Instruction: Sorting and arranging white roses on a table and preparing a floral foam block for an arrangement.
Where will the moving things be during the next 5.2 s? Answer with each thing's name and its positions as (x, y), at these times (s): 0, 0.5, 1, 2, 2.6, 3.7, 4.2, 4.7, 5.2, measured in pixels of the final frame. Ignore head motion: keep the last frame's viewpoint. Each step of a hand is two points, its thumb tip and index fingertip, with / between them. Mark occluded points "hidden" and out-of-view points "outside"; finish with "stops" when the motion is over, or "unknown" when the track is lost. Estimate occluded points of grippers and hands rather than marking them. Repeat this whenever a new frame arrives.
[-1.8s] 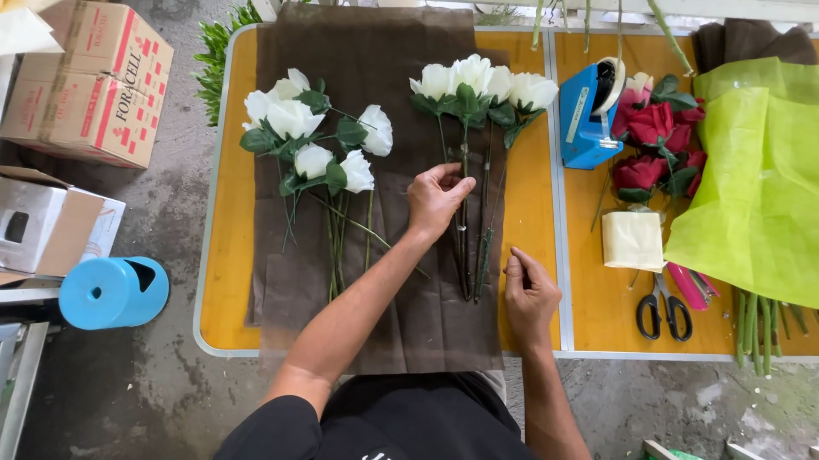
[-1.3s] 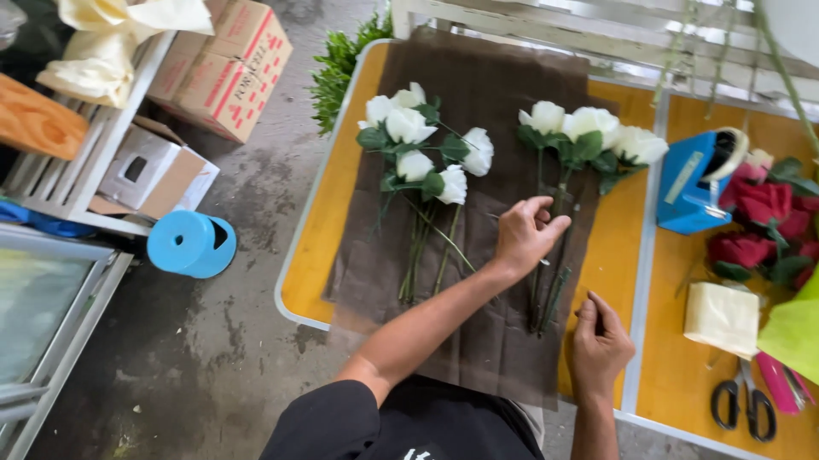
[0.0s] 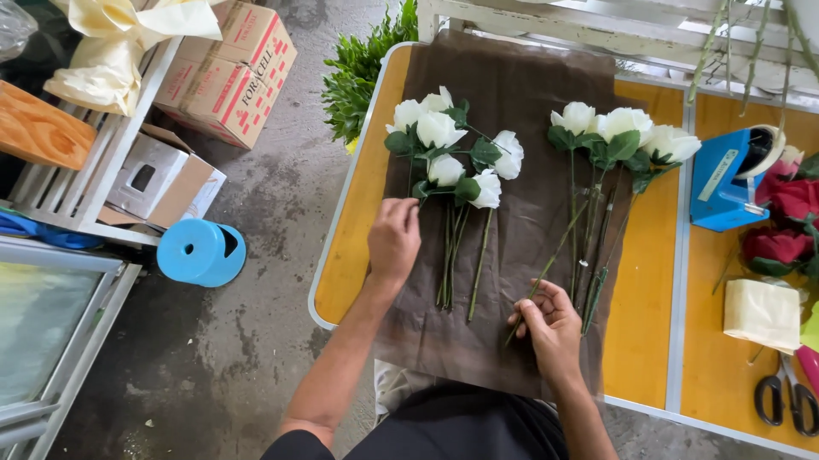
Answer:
white rose with leaves: (482, 189) (512, 158) (547, 154) (509, 207) (485, 157) (509, 170) (511, 162) (544, 166) (593, 152)
bare green stem: (548, 268) (552, 267) (571, 270) (612, 257) (569, 302) (567, 317) (560, 316) (558, 312) (589, 296)
left hand: (413, 209)/(416, 202) (481, 187)/(476, 181) (556, 203)/(553, 212) (527, 254)/(529, 245) (543, 223)/(547, 217) (544, 230)/(545, 234) (540, 213)/(539, 226) (564, 219)/(562, 226) (609, 203)/(607, 211)
right hand: (524, 301)/(529, 285) (533, 303)/(531, 295) (551, 308)/(550, 300) (605, 276)/(606, 271) (577, 337)/(584, 328) (568, 343)/(575, 332) (559, 337)/(563, 327) (555, 340)/(556, 323) (581, 318)/(578, 307)

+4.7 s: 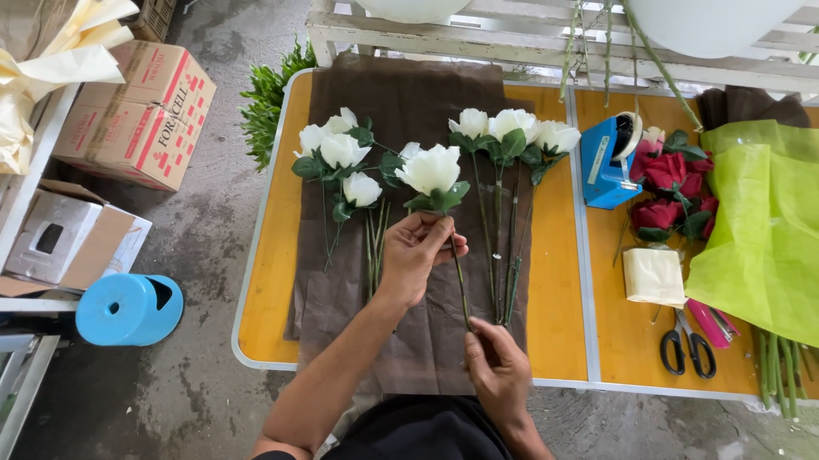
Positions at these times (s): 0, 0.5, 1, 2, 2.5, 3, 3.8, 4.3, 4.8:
white rose with leaves: (433, 175) (474, 156) (552, 135) stops
bare green stem: (467, 310) (494, 290) (538, 248) (522, 259) stops
bare green stem: (424, 241) (424, 241) (424, 241) (424, 241) (424, 241) (424, 241) (424, 241) (424, 241) (379, 266)
left hand: (452, 222)/(453, 229) (490, 202)/(492, 209) (477, 231)/(470, 214) (436, 261)/(437, 249) (505, 261)/(493, 234) (503, 260)/(495, 233) (504, 260)/(494, 235) (506, 257)/(493, 234) (408, 272)/(404, 270)
right hand: (470, 338)/(470, 322) (494, 312)/(491, 302) (533, 271)/(538, 256) (527, 248)/(533, 236) (522, 250)/(531, 237) (520, 249)/(530, 235) (521, 248)/(529, 234) (523, 249)/(531, 236) (535, 244)/(536, 239)

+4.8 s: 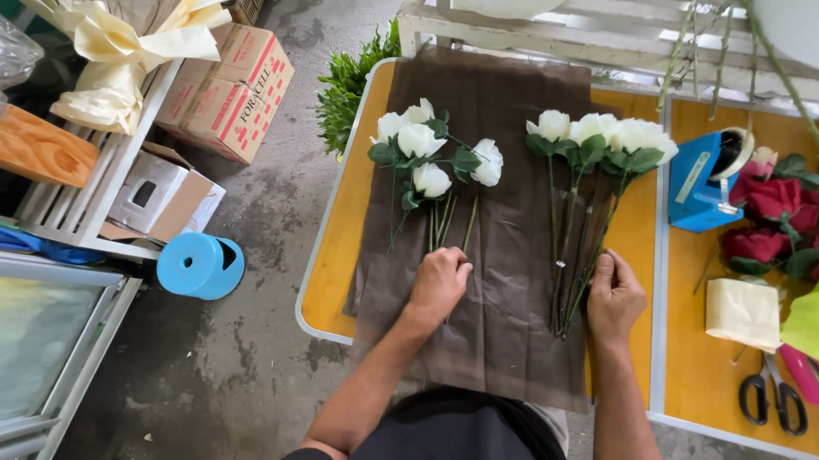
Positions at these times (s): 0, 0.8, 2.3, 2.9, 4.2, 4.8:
white rose with leaves: (418, 114) (418, 114) (451, 88) (403, 123) (447, 131) (476, 136)
bare green stem: (463, 250) (466, 266) (547, 296) (576, 353) (555, 332) (554, 336)
left hand: (469, 265)/(465, 262) (486, 290)/(491, 287) (496, 149)/(491, 137) (480, 224)/(483, 202) (501, 237)/(506, 233) (513, 240)/(512, 242)
right hand: (609, 255)/(610, 249) (494, 278)/(488, 279) (507, 280)/(500, 268) (530, 318)/(532, 310) (523, 334)/(527, 321) (525, 336)/(530, 324)

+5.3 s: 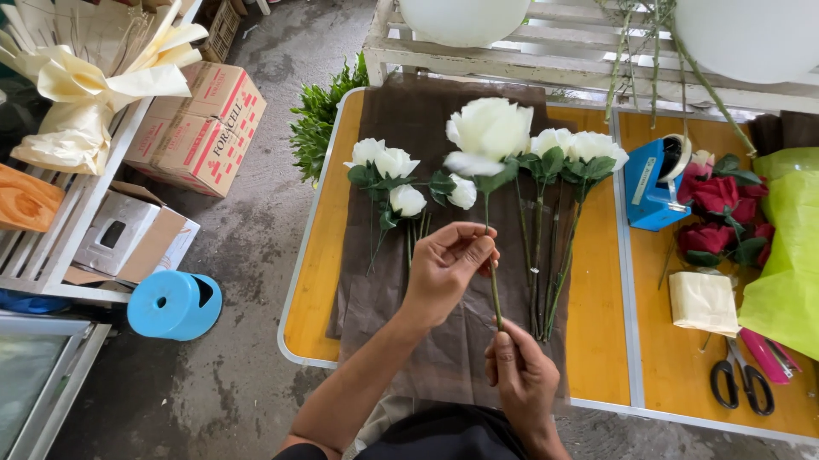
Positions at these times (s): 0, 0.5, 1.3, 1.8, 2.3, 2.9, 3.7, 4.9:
white rose with leaves: (488, 137) (457, 145) (480, 157) (503, 145) (525, 137) (528, 140) stops
bare green stem: (499, 326) (493, 325) (486, 315) (516, 294) (523, 284) (529, 287) stops
left hand: (493, 246)/(497, 238) (482, 242)/(481, 242) (484, 238)/(482, 243) (526, 253)/(521, 231) (526, 229)/(522, 212) (534, 230)/(533, 218) (541, 227)/(523, 206) (538, 244)/(526, 227)
right hand: (501, 339)/(495, 322) (496, 342)/(492, 320) (489, 326)/(484, 308) (550, 316)/(543, 298) (613, 322)/(607, 311) stops

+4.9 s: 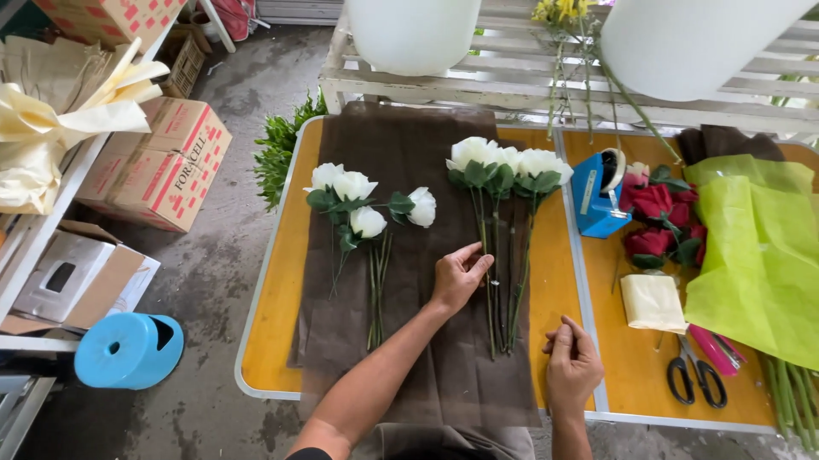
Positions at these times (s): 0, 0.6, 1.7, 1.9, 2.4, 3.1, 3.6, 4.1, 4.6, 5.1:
white rose with leaves: (418, 207) (418, 207) (418, 207) (418, 207) (418, 207) (418, 207) (431, 143) (301, 144) (301, 191) (399, 165)
bare green stem: hidden hidden hidden hidden hidden hidden hidden (377, 304) (426, 329) (506, 298)
left hand: (492, 258)/(482, 242) (491, 259)/(487, 237) (490, 260)/(484, 234) (492, 260)/(480, 232) (482, 254)/(474, 228) (364, 213)/(372, 217) (390, 174)/(392, 170) (327, 200)/(333, 192) (346, 242)/(343, 225) (431, 231)/(435, 222)
right hand: (565, 328)/(560, 318) (559, 329)/(556, 317) (561, 334)/(554, 324) (560, 332)/(555, 322) (562, 333)/(557, 323) (563, 336)/(560, 327) (515, 336)/(513, 324) (380, 323)/(375, 306) (434, 359)/(434, 332) (500, 328)/(496, 321)

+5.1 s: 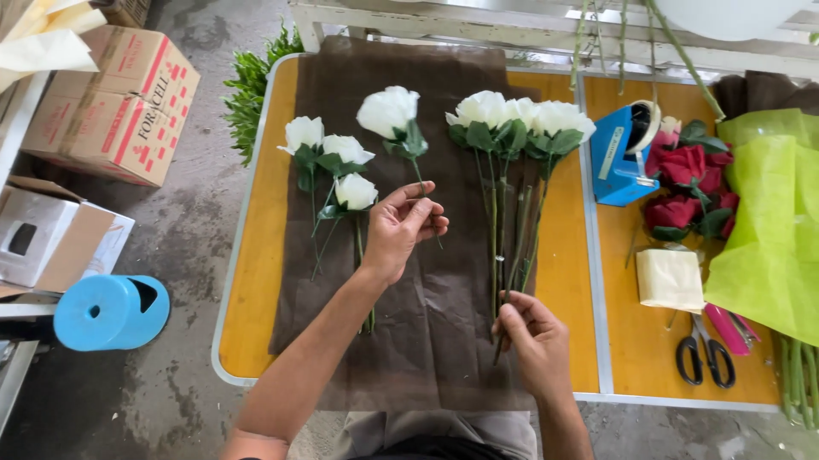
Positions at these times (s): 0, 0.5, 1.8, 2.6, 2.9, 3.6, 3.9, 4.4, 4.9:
white rose with leaves: (390, 116) (429, 129) (362, 67) (383, 66) (407, 82) (410, 75) (446, 107) (442, 97) (508, 105)
bare green stem: (513, 275) (509, 272) (492, 306) (480, 310) (476, 307) (470, 299) (470, 305) (485, 295) (497, 298)
left hand: (429, 199)/(435, 187) (456, 206)/(460, 192) (459, 219)/(456, 206) (448, 204)/(446, 215) (452, 217)/(450, 230) (446, 194)/(441, 212) (462, 210)/(455, 227) (469, 196)/(465, 214) (503, 255)/(506, 248)
right hand: (505, 308)/(501, 300) (504, 300)/(507, 291) (500, 338)/(501, 326) (485, 342)/(484, 326) (485, 343)/(484, 326) (474, 331)/(466, 315) (474, 329)/(465, 319) (489, 326)/(479, 314) (499, 320)/(491, 307)

